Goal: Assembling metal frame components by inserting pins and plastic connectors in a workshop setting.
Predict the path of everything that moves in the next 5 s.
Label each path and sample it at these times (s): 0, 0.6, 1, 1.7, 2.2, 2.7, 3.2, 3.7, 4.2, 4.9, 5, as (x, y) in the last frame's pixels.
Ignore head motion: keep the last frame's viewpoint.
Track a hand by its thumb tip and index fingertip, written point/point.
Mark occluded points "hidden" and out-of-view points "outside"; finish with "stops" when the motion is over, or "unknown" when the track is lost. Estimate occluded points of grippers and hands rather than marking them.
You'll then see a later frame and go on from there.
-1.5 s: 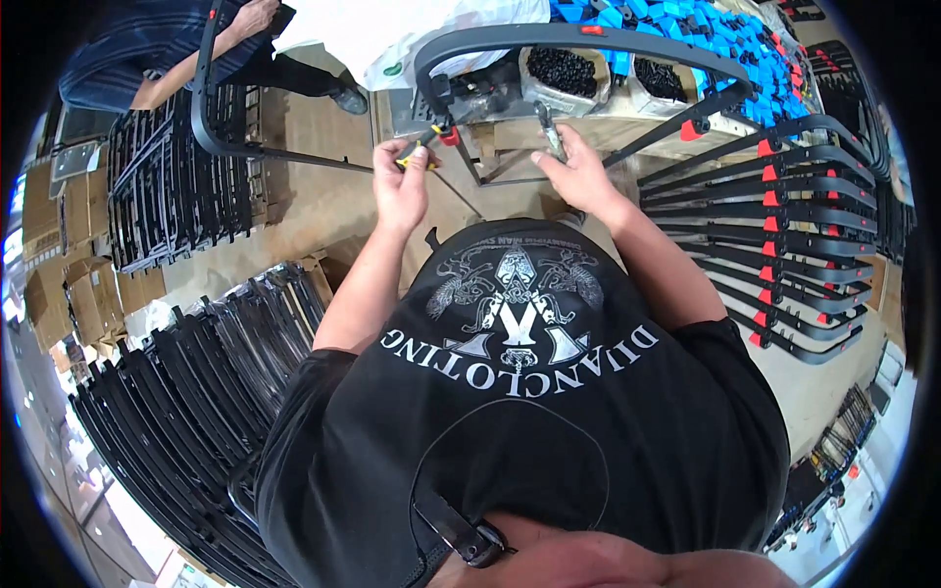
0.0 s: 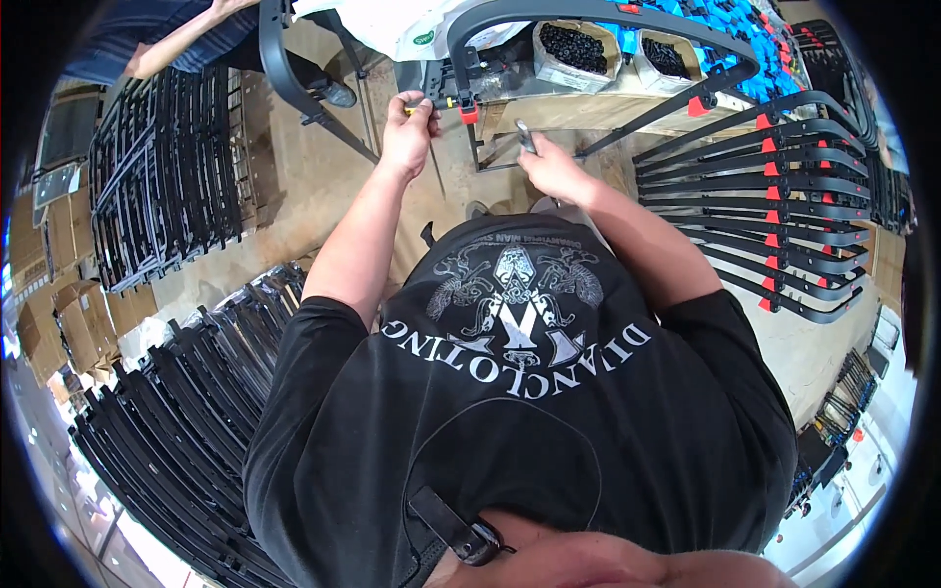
silver ratchet wrench: (526, 141) (483, 126) (479, 160) (494, 133) (499, 139) (498, 91) (489, 81) (483, 103) (488, 147) (476, 141) (480, 136)
right hand: (521, 153)/(525, 150) (460, 112)/(461, 124) (473, 127)/(476, 128) (469, 109)/(481, 120) (487, 107)/(483, 120) (473, 100)/(474, 104) (474, 92)/(480, 102) (482, 126)/(488, 111) (472, 127)/(475, 126) (463, 126)/(461, 139) (472, 121)/(477, 127)

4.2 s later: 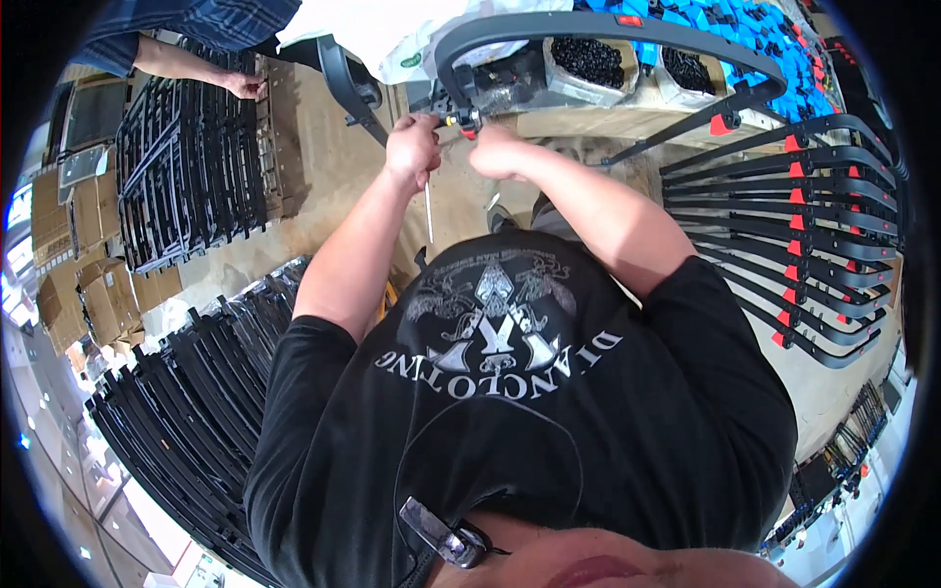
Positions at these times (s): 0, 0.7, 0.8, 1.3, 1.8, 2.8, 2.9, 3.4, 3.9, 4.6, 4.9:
silver ratchet wrench: (491, 165) (477, 159) (482, 154) (476, 164) (491, 167) (493, 156) (483, 177) (494, 143) (487, 147) (489, 152) (567, 153)
left hand: (432, 117)/(430, 122) (438, 113)/(431, 125) (439, 112)/(432, 123) (436, 114)/(432, 123) (437, 113)/(430, 124) (437, 112)/(430, 122) (432, 114)/(426, 123) (440, 117)/(435, 125) (444, 159)/(432, 173) (456, 156)/(447, 161) (454, 135)/(440, 139)
right hand: (475, 144)/(479, 142) (463, 145)/(463, 157) (473, 138)/(480, 144) (467, 153)/(466, 163) (478, 145)/(485, 144) (481, 153)/(492, 147) (461, 168)/(467, 171) (487, 157)/(499, 139) (478, 168)/(495, 155) (481, 161)/(488, 160) (557, 164)/(558, 168)

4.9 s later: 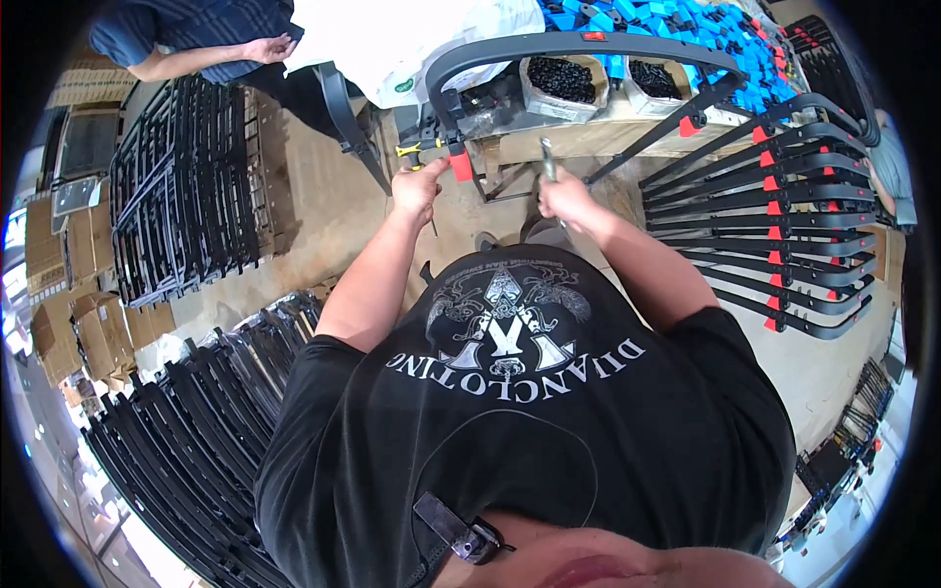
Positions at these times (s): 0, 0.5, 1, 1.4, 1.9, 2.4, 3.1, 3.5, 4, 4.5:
yellow and black T-handle hex key: (416, 159) (493, 165) (671, 145) (707, 148) (686, 125) (686, 125) (690, 124) (694, 124) (692, 134) (694, 126)
silver ratchet wrench: (550, 169) (619, 178) (708, 129) (696, 155) (728, 153) (736, 150) (735, 147) (732, 152) (729, 142) (720, 149)
left hand: (444, 157)/(431, 162) (507, 190)/(499, 191) (674, 141)/(664, 136) (673, 136)/(659, 122) (698, 138)/(689, 133) (702, 132)/(697, 136) (703, 132)/(699, 142) (703, 143)/(699, 151) (704, 151)/(701, 160) (699, 149)/(695, 152)
right hand: (542, 180)/(543, 184) (610, 187)/(608, 181) (685, 141)/(665, 140) (715, 142)/(707, 142) (705, 118)/(696, 121) (706, 115)/(695, 119) (712, 109)/(699, 117) (714, 113)/(700, 126) (701, 111)/(694, 127) (692, 114)/(691, 127)

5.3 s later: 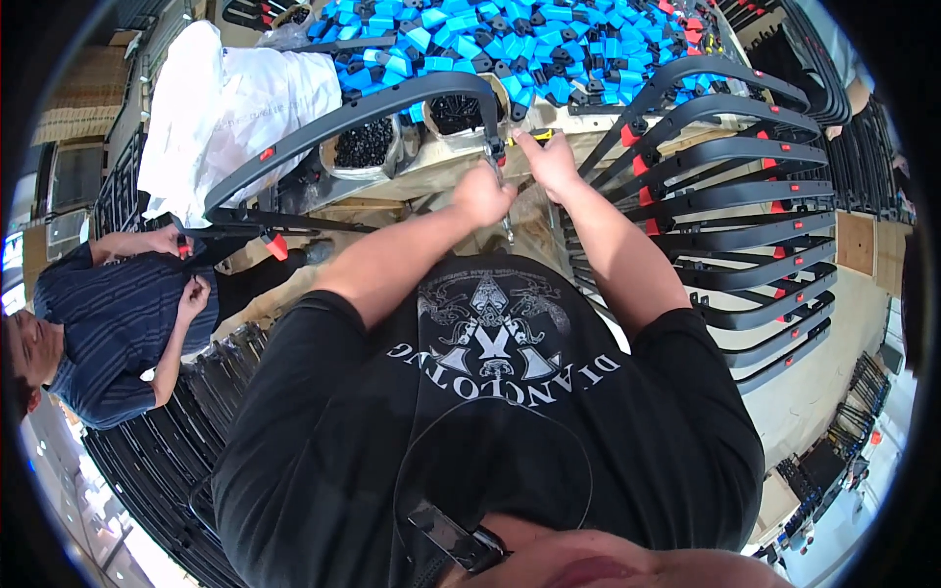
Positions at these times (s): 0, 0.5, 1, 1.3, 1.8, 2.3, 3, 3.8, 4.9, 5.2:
black U-shaped metal frame with red connectors: (269, 157) (269, 157) (269, 157) (269, 157) (269, 157) (269, 157) (285, 149) (281, 156) (332, 149) (327, 161)
yellow and black T-handle hex key: (540, 141) (537, 147) (546, 154) (544, 148) (570, 145) (380, 147) (368, 152) stops
silver ratchet wrench: (500, 196) (506, 203) (505, 201) (464, 193) (356, 159) (355, 155) (355, 155) hidden hidden hidden
left hand: (508, 187)/(495, 189) (512, 185)/(493, 189) (511, 187)/(487, 179) (471, 186)/(470, 192) (362, 181)/(345, 174) (336, 294)/(339, 293) (288, 222)/(289, 229) (291, 229)/(287, 240) (310, 225)/(306, 215) (304, 227)/(300, 217)
right hand: (517, 134)/(533, 143) (522, 166)/(524, 178) (534, 203)/(538, 218) (536, 168)/(550, 151) (538, 156)/(569, 141) (369, 164)/(381, 156) (497, 150)/(522, 148) (490, 155)/(505, 167) (513, 179)/(529, 182) (503, 161)/(516, 153)

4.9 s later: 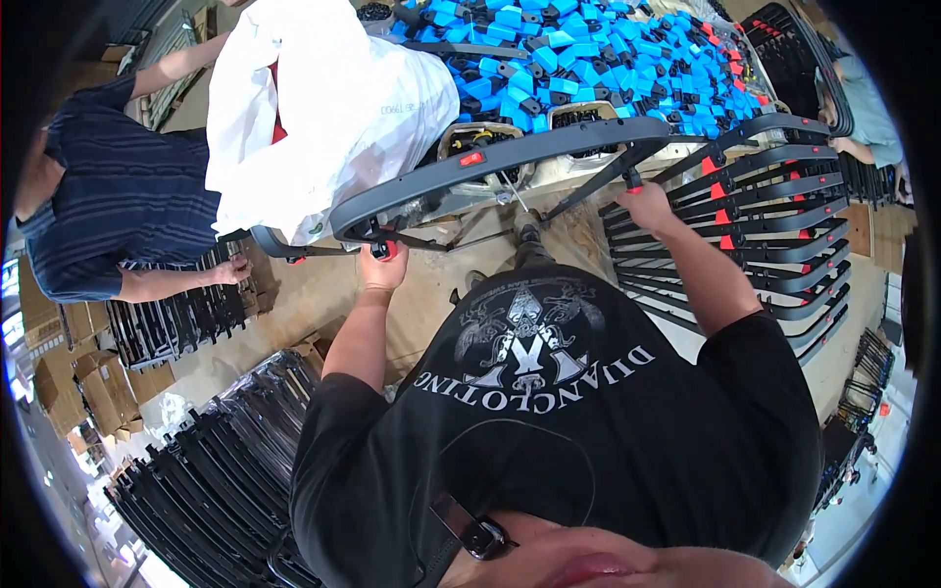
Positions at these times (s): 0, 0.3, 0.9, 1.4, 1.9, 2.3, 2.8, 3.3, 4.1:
black U-shaped metal frame with red connectors: (470, 162) (457, 174) (472, 162) (472, 162) (474, 299) (511, 327) (715, 403) (789, 381) (806, 340)
left hand: (400, 243)/(393, 233) (402, 246)/(394, 234) (385, 271)/(362, 268) (404, 233)/(374, 215) (425, 298)/(412, 289) (458, 314)/(448, 311) (676, 380)/(684, 375) (756, 390)/(758, 390) (778, 375)/(778, 370)
right hand: (620, 201)/(631, 204) (600, 182)/(609, 174) (653, 77)/(660, 63) (511, 90)/(520, 84) (541, 254)/(546, 246) (680, 373)/(690, 341) (735, 403)/(733, 411) (822, 403)/(823, 400) (836, 322)/(841, 310)

